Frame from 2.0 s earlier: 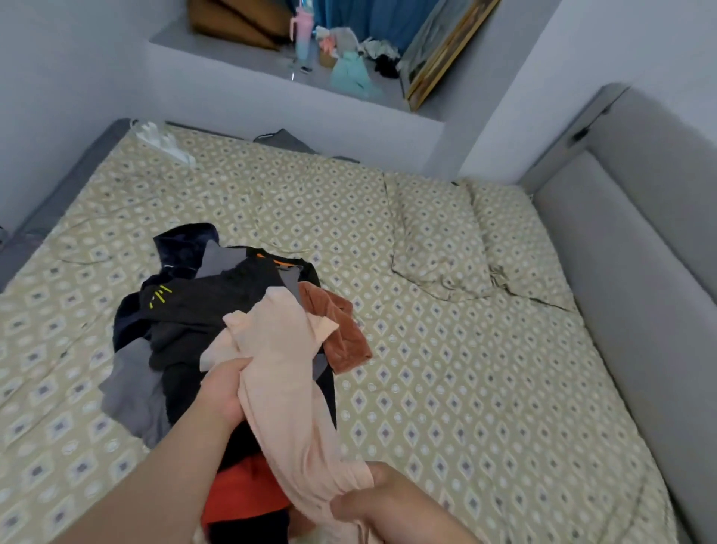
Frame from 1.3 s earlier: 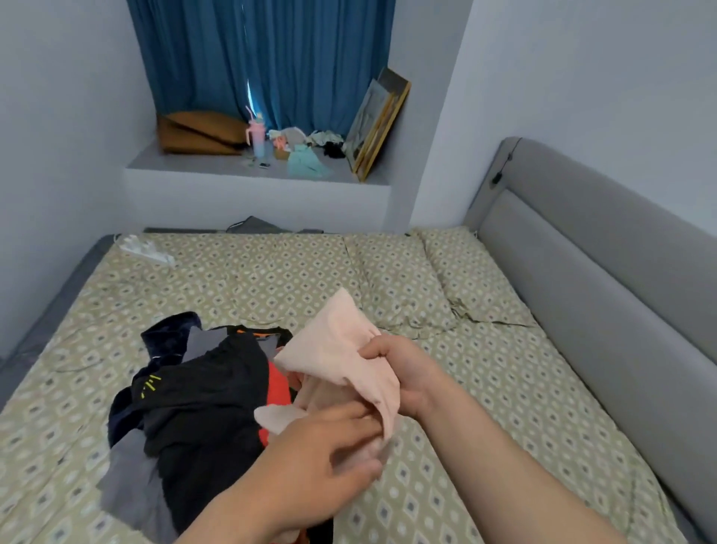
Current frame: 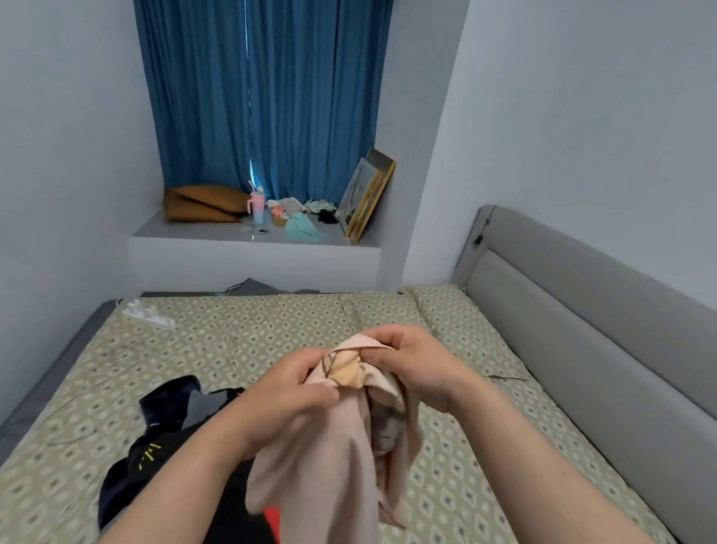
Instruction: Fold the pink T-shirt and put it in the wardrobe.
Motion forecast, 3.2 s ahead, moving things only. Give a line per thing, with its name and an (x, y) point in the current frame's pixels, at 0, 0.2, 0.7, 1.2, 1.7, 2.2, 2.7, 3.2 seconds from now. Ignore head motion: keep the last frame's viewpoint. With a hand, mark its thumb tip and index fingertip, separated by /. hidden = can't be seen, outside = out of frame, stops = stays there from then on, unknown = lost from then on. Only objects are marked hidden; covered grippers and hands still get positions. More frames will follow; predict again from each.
pink T-shirt: (338, 443) (364, 462) (349, 438) (357, 369) (468, 427) (593, 479) (631, 519) (585, 504)
left hand: (337, 391)/(350, 371) (349, 414)/(361, 411) (285, 268)/(270, 290) (316, 204)/(285, 206) (378, 275)/(374, 273) (484, 360)/(469, 357) (522, 335)/(508, 339) (499, 380)/(493, 388)
right hand: (360, 354)/(343, 350) (361, 317)/(376, 342) (456, 304)/(423, 304) (498, 281)/(501, 289) (605, 315)/(607, 326) (704, 369)/outside outside (681, 437)/(713, 460)

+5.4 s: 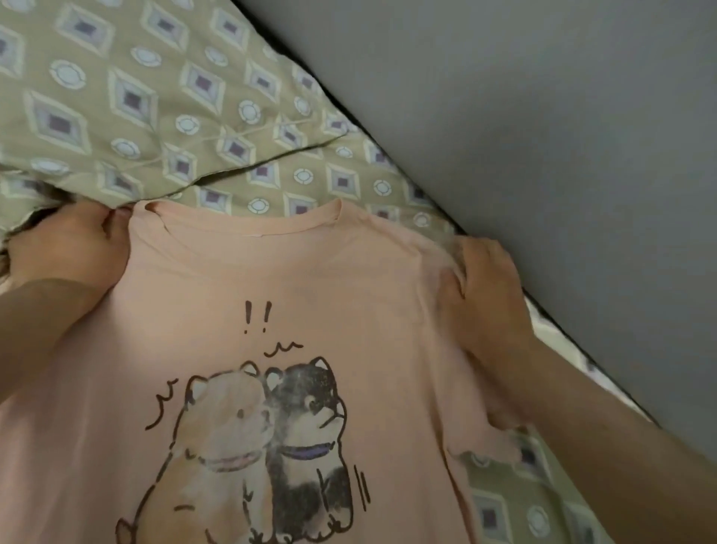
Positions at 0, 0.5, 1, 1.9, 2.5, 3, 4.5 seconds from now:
pink T-shirt: (252, 471) (249, 499) (337, 486) (307, 507) (244, 534) outside (162, 535)
left hand: (118, 209)/(108, 232) (239, 238)/(217, 196) (464, 409)/(435, 289) (460, 368)/(439, 269) (148, 437)/(126, 374) (146, 428)/(118, 361) outside
right hand: (449, 274)/(458, 250) (515, 414)/(512, 423) (518, 360)/(517, 370) (514, 342)/(524, 295) (332, 392)/(353, 330) (292, 404)/(310, 358) (22, 423)/(78, 357)

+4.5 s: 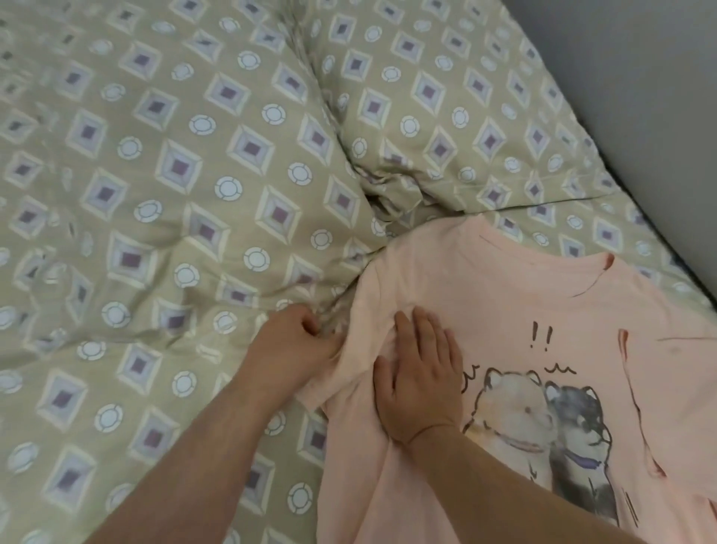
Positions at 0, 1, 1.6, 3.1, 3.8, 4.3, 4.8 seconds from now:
pink T-shirt: (527, 471) (540, 467) (535, 459) (534, 472) (535, 475) (512, 520) (509, 506)
left hand: (339, 328)/(319, 337) (308, 317)/(296, 327) (244, 273)/(221, 255) (299, 314)/(290, 296) (336, 351)/(323, 316) (422, 270)/(393, 273) (430, 388)/(412, 330)
right hand: (384, 354)/(403, 317) (384, 354)/(403, 318) (385, 353)/(403, 319) (386, 355)/(404, 319) (386, 350)/(399, 308) (544, 496)/(537, 444) outside/(556, 494)

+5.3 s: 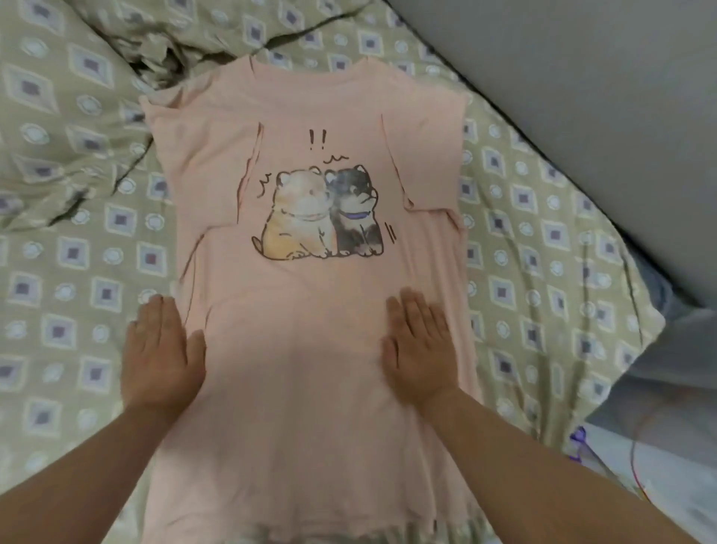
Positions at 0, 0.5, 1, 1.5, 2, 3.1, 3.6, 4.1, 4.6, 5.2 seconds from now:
pink T-shirt: (314, 292) (318, 290) (314, 258) (322, 237) (320, 230) (311, 167) (307, 156) (309, 156) (312, 178) (302, 159)
left hand: (196, 334)/(168, 310) (195, 488)/(177, 476) (146, 294)/(131, 283) (156, 249)/(157, 259) (163, 245)/(150, 258) (135, 37)/(140, 39) (188, 244)/(189, 255) (193, 257)/(193, 273) (164, 273)/(170, 275) outside
right hand: (391, 337)/(395, 301) (449, 482)/(450, 489) (497, 297)/(499, 286) (476, 229)/(474, 234) (470, 221)/(470, 229) (449, 34)/(437, 43) (448, 233)/(451, 233) (457, 234)/(454, 246) (480, 247)/(483, 245) (648, 151)/(655, 133)

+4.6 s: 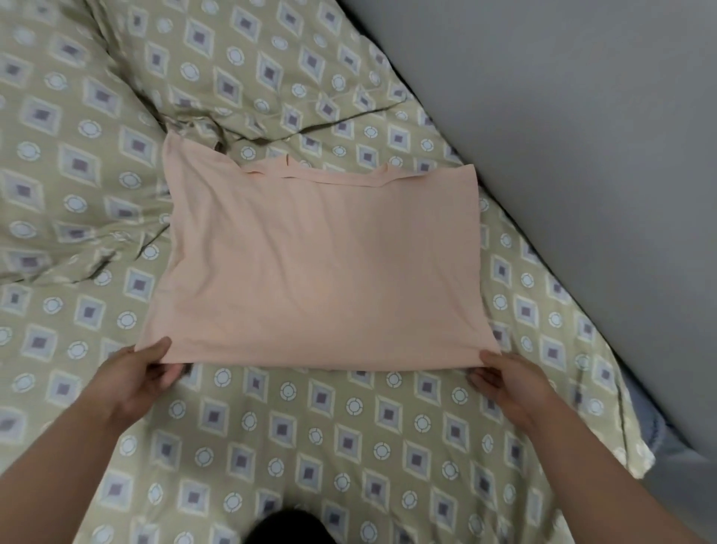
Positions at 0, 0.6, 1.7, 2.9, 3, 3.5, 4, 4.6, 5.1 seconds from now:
pink T-shirt: (325, 269) (306, 366) (315, 350) (326, 333) (327, 332) (336, 344) (313, 350) (268, 361) (232, 355)
left hand: (171, 344)/(175, 346) outside (167, 232)/(180, 229) (332, 341)/(307, 302) (331, 341)/(307, 302) (333, 342)/(309, 301) (492, 334)/(445, 296) (263, 279)/(260, 287) (182, 280)/(178, 287)
right hand: (477, 357)/(481, 355) (637, 368)/(644, 357) (459, 253)/(456, 243) (462, 352)/(458, 372) (458, 356)/(458, 382) (455, 370)/(458, 383) (428, 408)/(433, 396) (210, 399)/(214, 349) (138, 418)/(145, 365)

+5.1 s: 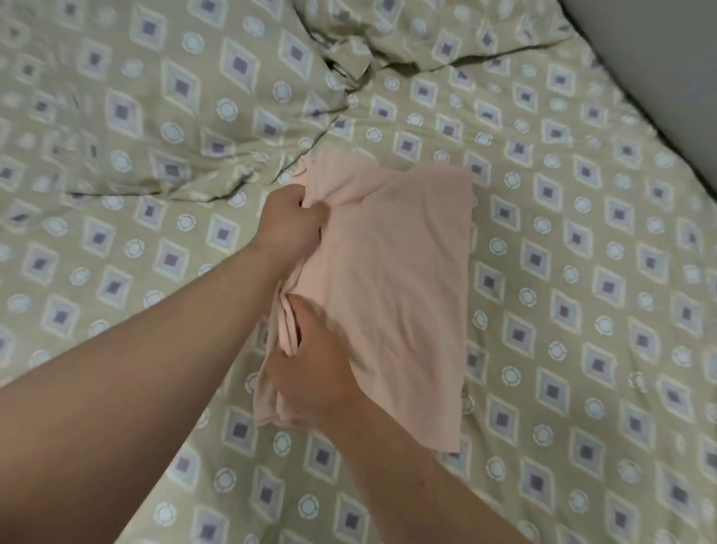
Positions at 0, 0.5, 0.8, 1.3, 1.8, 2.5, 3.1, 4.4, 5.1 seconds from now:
pink T-shirt: (375, 297) (365, 288) (364, 308) (359, 428) (360, 360) (357, 347) (364, 349) (368, 365) hidden
left hand: (324, 208)/(320, 214) (295, 344)/(288, 343) (282, 385)/(284, 375) (243, 519)/(247, 486) (276, 318)/(283, 307) (343, 351)/(330, 304) (339, 347)/(325, 299) (309, 352)/(289, 351) unknown
right hand: (279, 351)/(283, 296) (429, 394)/(437, 392) (439, 424)/(439, 411) outside/(472, 522) (437, 340)/(441, 344) (387, 348)/(403, 300) (394, 343)/(413, 294) (429, 347)/(429, 349) unknown

